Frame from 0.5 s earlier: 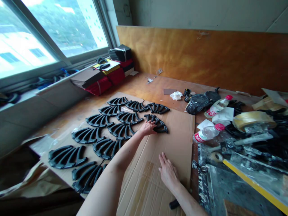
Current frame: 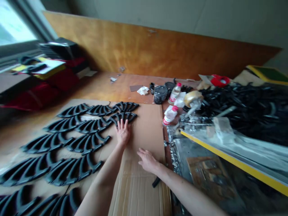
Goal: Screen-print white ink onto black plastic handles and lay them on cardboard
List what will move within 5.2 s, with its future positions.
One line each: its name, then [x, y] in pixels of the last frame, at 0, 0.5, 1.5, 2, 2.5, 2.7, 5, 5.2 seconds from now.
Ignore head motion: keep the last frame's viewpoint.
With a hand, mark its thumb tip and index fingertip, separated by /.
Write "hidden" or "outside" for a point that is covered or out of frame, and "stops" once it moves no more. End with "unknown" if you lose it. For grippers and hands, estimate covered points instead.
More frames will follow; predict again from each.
fan-shaped bunch of black handles: [123, 118] [136, 125] stops
yellow-edged screen printing frame: [236, 150] [236, 150] [227, 132] [216, 171] [216, 173] [202, 168] [231, 131] [231, 131]
small ink-covered squeegee: [223, 130] [223, 130] [223, 130] [223, 130] [223, 130] [220, 152] [211, 118] [211, 118]
black plastic handle: hidden hidden [220, 176] hidden hidden hidden [156, 173] hidden
black plastic handle: hidden hidden hidden hidden hidden hidden [241, 159] [233, 175]
left hand: [130, 127]/[126, 121] [138, 159]/[133, 155] [238, 161]/[233, 164] [234, 193]/[221, 184] [225, 195]/[212, 182] [203, 189]/[187, 171] [166, 178]/[159, 175] unknown
right hand: [140, 164]/[137, 154] [239, 161]/[231, 157] [226, 178]/[218, 176] unknown

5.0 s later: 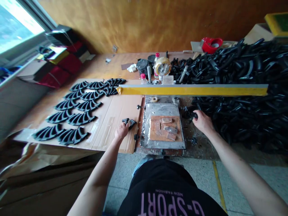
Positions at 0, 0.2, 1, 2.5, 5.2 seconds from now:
yellow-edged screen printing frame: [184, 91] [184, 91] [171, 122] [183, 88] [165, 125]
small ink-covered squeegee: [168, 80] [168, 80] [168, 80] [168, 80] [165, 127]
black plastic handle: [194, 116] [175, 122] hidden [120, 127] [120, 127]
right hand: [194, 118]/[192, 114] [180, 122]/[175, 119] unknown

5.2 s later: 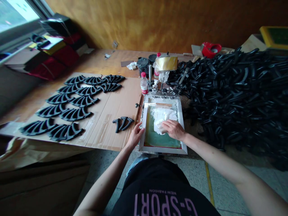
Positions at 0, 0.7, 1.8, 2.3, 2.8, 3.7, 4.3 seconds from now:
yellow-edged screen printing frame: [163, 125] [180, 99] [182, 91] [182, 91] [167, 126] [163, 125] [180, 100]
small ink-covered squeegee: [164, 127] [167, 82] [167, 82] [167, 82] [167, 82] [167, 132] [167, 83]
black plastic handle: hidden [166, 125] hidden [112, 127] stops
black plastic handle: hidden hidden [184, 113] [168, 123] hidden hidden [166, 125]
left hand: [144, 129]/[142, 123] [131, 92]/[142, 92] unknown
right hand: [167, 128]/[163, 129] [182, 109]/[182, 111] [186, 118]/[182, 116] [174, 125]/[167, 120] [186, 113]/[183, 110] [169, 131]/[164, 131] [183, 107]/[185, 108]

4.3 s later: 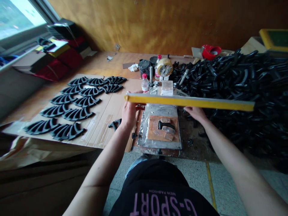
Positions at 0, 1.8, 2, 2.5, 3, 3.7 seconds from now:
yellow-edged screen printing frame: [180, 101] [188, 93] stops
black plastic handle: [119, 124] [119, 124] [119, 124] [119, 124] [119, 122] [119, 118]
black plastic handle: [113, 125] [113, 125] [113, 125] [113, 125] [112, 122] [111, 118]
black plastic handle: [166, 125] [106, 132] [103, 135] [109, 130] [112, 126] [115, 123]
black plastic handle: hidden [178, 119] [164, 124] stops
left hand: [129, 92]/[142, 94] [111, 132]/[109, 133] [107, 133]/[105, 136] [114, 129]/[113, 131] [116, 127]/[112, 125] [125, 128]/[124, 122]
right hand: [183, 107]/[185, 108] [178, 118]/[178, 116] [167, 125]/[163, 124] [160, 127]/[159, 125] [125, 128]/[125, 126] [126, 127]/[125, 126]

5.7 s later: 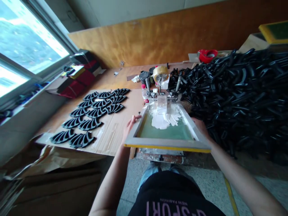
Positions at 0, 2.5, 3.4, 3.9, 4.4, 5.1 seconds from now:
yellow-edged screen printing frame: [165, 125] [160, 98] [167, 127] [166, 131] [166, 131] [177, 97]
small ink-covered squeegee: [162, 104] [162, 104] [162, 104] [160, 116] [159, 132] [156, 92]
black plastic handle: hidden [196, 124] hidden hidden hidden [123, 135]
left hand: [135, 118]/[141, 118] [135, 136]/[132, 140] [134, 122]/[141, 124] [146, 135]/[143, 128] [145, 135]/[144, 130] [127, 102]/[136, 102]
right hand: [186, 121]/[183, 119] [195, 126]/[198, 125] unknown

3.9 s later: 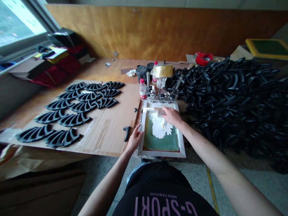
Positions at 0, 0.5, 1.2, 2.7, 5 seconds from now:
yellow-edged screen printing frame: [162, 128] [161, 129] [176, 94] [165, 127] [181, 94]
small ink-covered squeegee: [162, 113] [162, 129] [163, 86] stops
left hand: [144, 132]/[141, 125] [143, 132]/[141, 127] [130, 94]/[139, 96] [136, 120]/[142, 119] unknown
right hand: [162, 116]/[162, 112] [166, 132]/[162, 132] [175, 117]/[177, 119] unknown

